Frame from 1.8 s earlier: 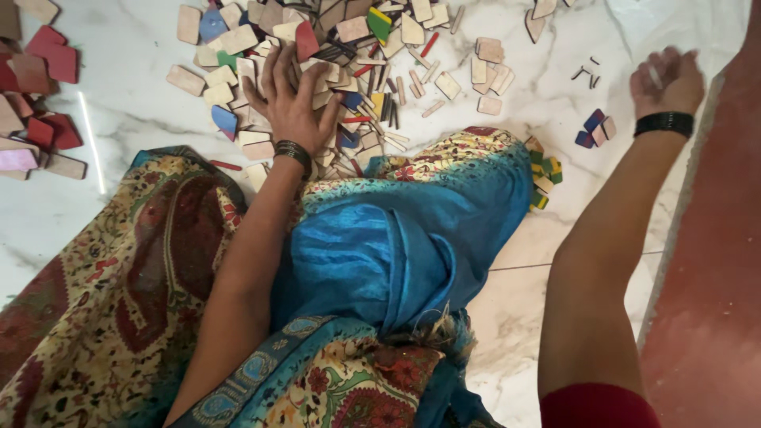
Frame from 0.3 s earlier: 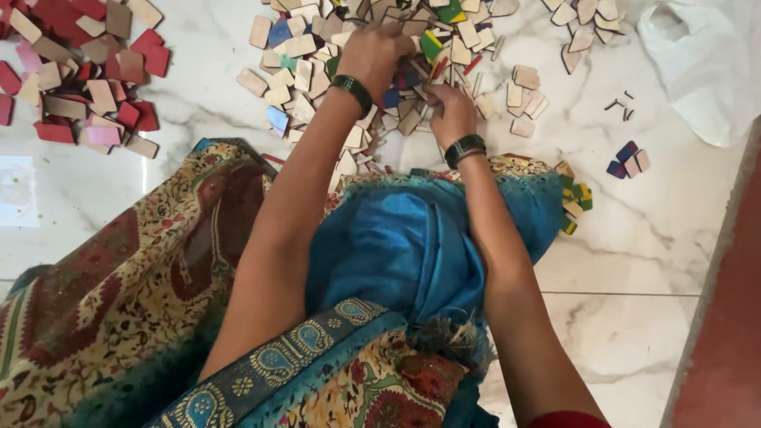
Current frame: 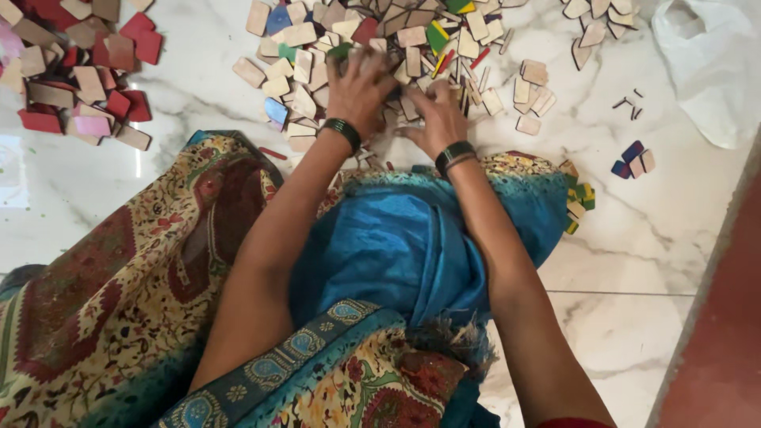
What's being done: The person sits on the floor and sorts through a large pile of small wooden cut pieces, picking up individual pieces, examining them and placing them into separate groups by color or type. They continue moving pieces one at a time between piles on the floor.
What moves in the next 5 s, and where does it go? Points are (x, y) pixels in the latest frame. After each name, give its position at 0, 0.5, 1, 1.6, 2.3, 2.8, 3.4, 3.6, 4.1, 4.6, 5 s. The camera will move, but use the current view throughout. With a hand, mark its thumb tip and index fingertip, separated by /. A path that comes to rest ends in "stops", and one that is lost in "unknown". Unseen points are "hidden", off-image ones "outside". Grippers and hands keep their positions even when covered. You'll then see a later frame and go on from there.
left hand: (382, 121)/(395, 85) (374, 77)/(372, 68) (377, 60)/(368, 61) (390, 97)/(394, 95) (395, 109)/(392, 107) (404, 89)/(409, 76) (366, 144)/(376, 119) (348, 106)/(354, 103) (360, 132)/(365, 125) (344, 103)/(346, 103) (343, 122)/(358, 105)
right hand: (406, 135)/(409, 94) (450, 80)/(464, 42) (417, 94)/(412, 87) (430, 93)/(432, 75) (439, 81)/(440, 75) (436, 79)/(426, 71) (387, 167)/(388, 126) (375, 159)/(384, 129) (377, 158)/(376, 142) (377, 161)/(353, 152) (389, 143)/(382, 139)

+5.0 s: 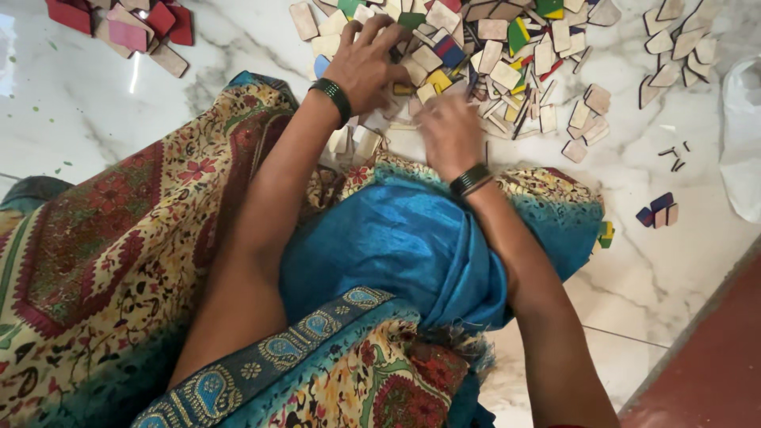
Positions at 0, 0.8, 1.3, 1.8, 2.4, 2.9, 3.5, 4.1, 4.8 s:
left hand: (383, 96)/(405, 83) (352, 124)/(409, 82) (389, 82)/(387, 79) (388, 128)/(382, 104) (406, 83)/(407, 77) (379, 45)/(365, 39) (359, 80)/(374, 86) (376, 65)/(386, 59) (374, 98)/(382, 97)
right hand: (425, 130)/(419, 124) (382, 180)/(364, 155) (420, 126)/(412, 113) (428, 119)/(428, 116) (435, 101)/(435, 93) (375, 138)/(384, 141) (425, 101)/(420, 86) (430, 98)/(424, 84) (419, 128)/(438, 124)

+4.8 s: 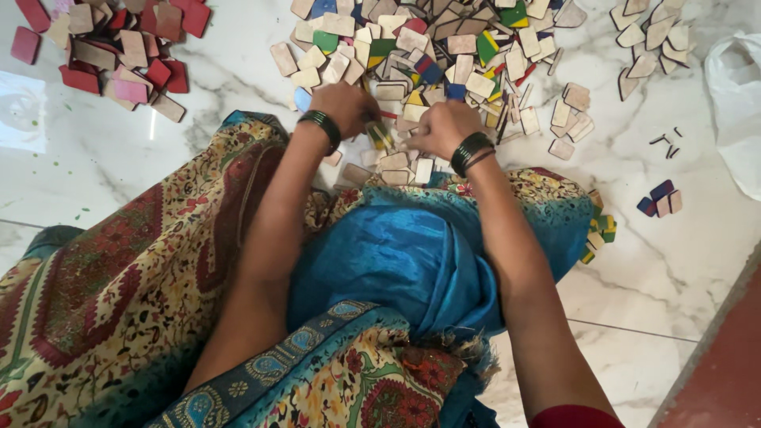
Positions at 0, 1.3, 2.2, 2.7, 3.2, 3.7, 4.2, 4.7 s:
light blue wooden piece: (302, 99) (302, 99) (302, 99) (302, 99) (315, 115) (315, 86) hidden hidden
left hand: (365, 121)/(372, 119) (367, 102)/(371, 104) (346, 119)/(311, 101) (312, 89)/(306, 83) (316, 138)/(312, 100) (322, 103)/(317, 73) (349, 117)/(357, 115) (346, 101)/(342, 100)
right hand: (409, 145)/(427, 138) (417, 109)/(410, 104) (403, 116)/(397, 104) (395, 119)/(392, 103) (391, 137)/(386, 140) (378, 147)/(371, 122) (426, 116)/(419, 122) (379, 117)/(371, 112)

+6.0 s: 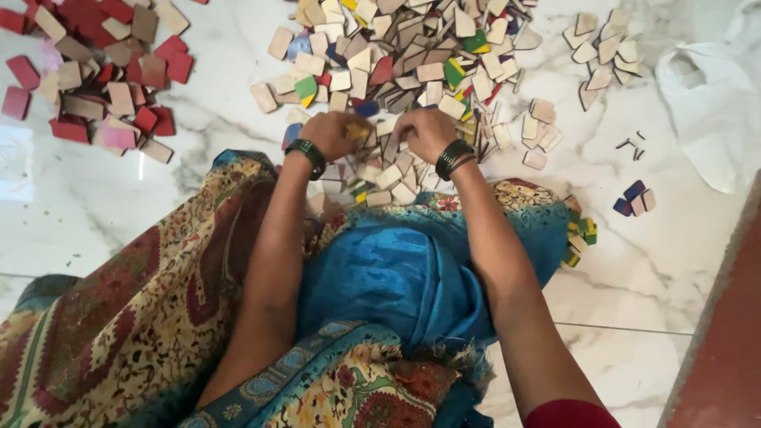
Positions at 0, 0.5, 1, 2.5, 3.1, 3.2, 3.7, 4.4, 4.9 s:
small bunch of thin wooden sticks: hidden hidden hidden hidden (348, 101) (360, 100) hidden hidden (630, 144)
left hand: (356, 142)/(368, 127) (351, 126)/(361, 104) (362, 129)/(364, 113) (357, 95)/(368, 97) (309, 69)/(363, 65) (312, 69)/(371, 58) (520, 126)/(544, 88) (418, 79)/(426, 78) (329, 86)/(341, 71)
right hand: (411, 132)/(398, 130) (416, 122)/(399, 107) (406, 124)/(402, 84) (393, 126)/(390, 127) (390, 114)/(394, 105) (396, 101)/(400, 83) (546, 87)/(528, 64) (660, 181)/(644, 141) (651, 100)/(607, 62)

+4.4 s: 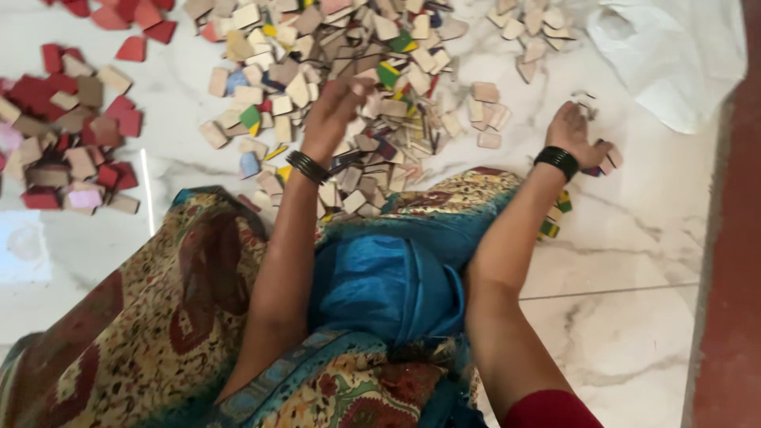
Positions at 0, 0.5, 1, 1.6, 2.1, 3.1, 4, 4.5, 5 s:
green wooden piece with yellow edge: (251, 119) (251, 119) (251, 119) (251, 119) (251, 119) (277, 130) (329, 150) (329, 150) (332, 164)
left hand: (357, 88)/(368, 85) (283, 111)/(290, 95) (321, 112)/(297, 86) (312, 123)/(319, 129) (330, 136)/(344, 129) (288, 141)/(273, 108) (290, 100)/(288, 79) (300, 89)/(301, 84) (318, 87)/(338, 91)
right hand: (624, 137)/(601, 101) (587, 60)/(540, 34) (429, 68)/(409, 63) (371, 114)/(365, 110) (370, 126)/(350, 114) (383, 122)/(369, 117) (412, 96)/(403, 73) (436, 80)/(453, 34) (390, 78)/(392, 63)

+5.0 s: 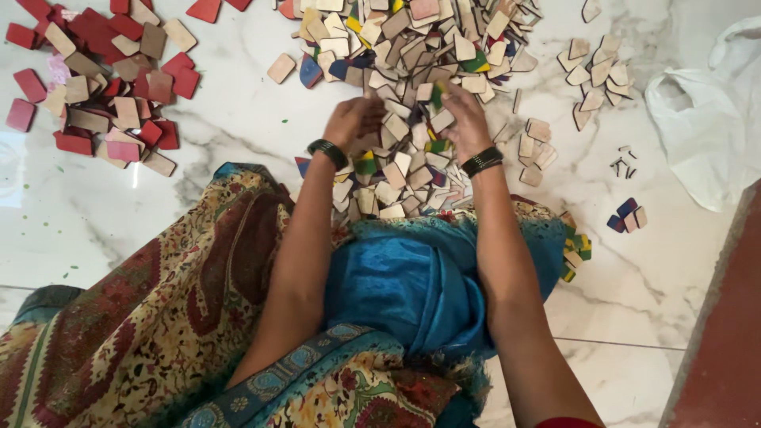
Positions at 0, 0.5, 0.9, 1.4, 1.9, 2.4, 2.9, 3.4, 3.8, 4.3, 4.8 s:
navy tile with plain wooden back: hidden hidden hidden hidden hidden hidden (410, 117) (554, 192) (641, 238) (627, 239) (627, 239)
red wooden piece: (395, 116) (395, 116) (395, 116) (395, 116) (405, 144) hidden hidden hidden hidden hidden hidden
left hand: (373, 85)/(388, 93) (391, 99)/(410, 120) (356, 109)/(363, 135) (365, 101)/(364, 92) (395, 116)/(403, 92) (381, 129)/(379, 124) (395, 118)/(397, 109) (300, 79)/(299, 70) (329, 92)/(330, 87) (339, 103)/(339, 102) (344, 109)/(350, 108)
right hand: (445, 93)/(447, 78) (442, 102)/(416, 121) (488, 104)/(478, 113) (453, 109)/(447, 99) (431, 128)/(418, 98) (456, 120)/(442, 111) (408, 131)/(405, 105) (630, 177)/(632, 170) (663, 230)/(655, 232) (526, 74)/(527, 62) (392, 153)/(370, 145)

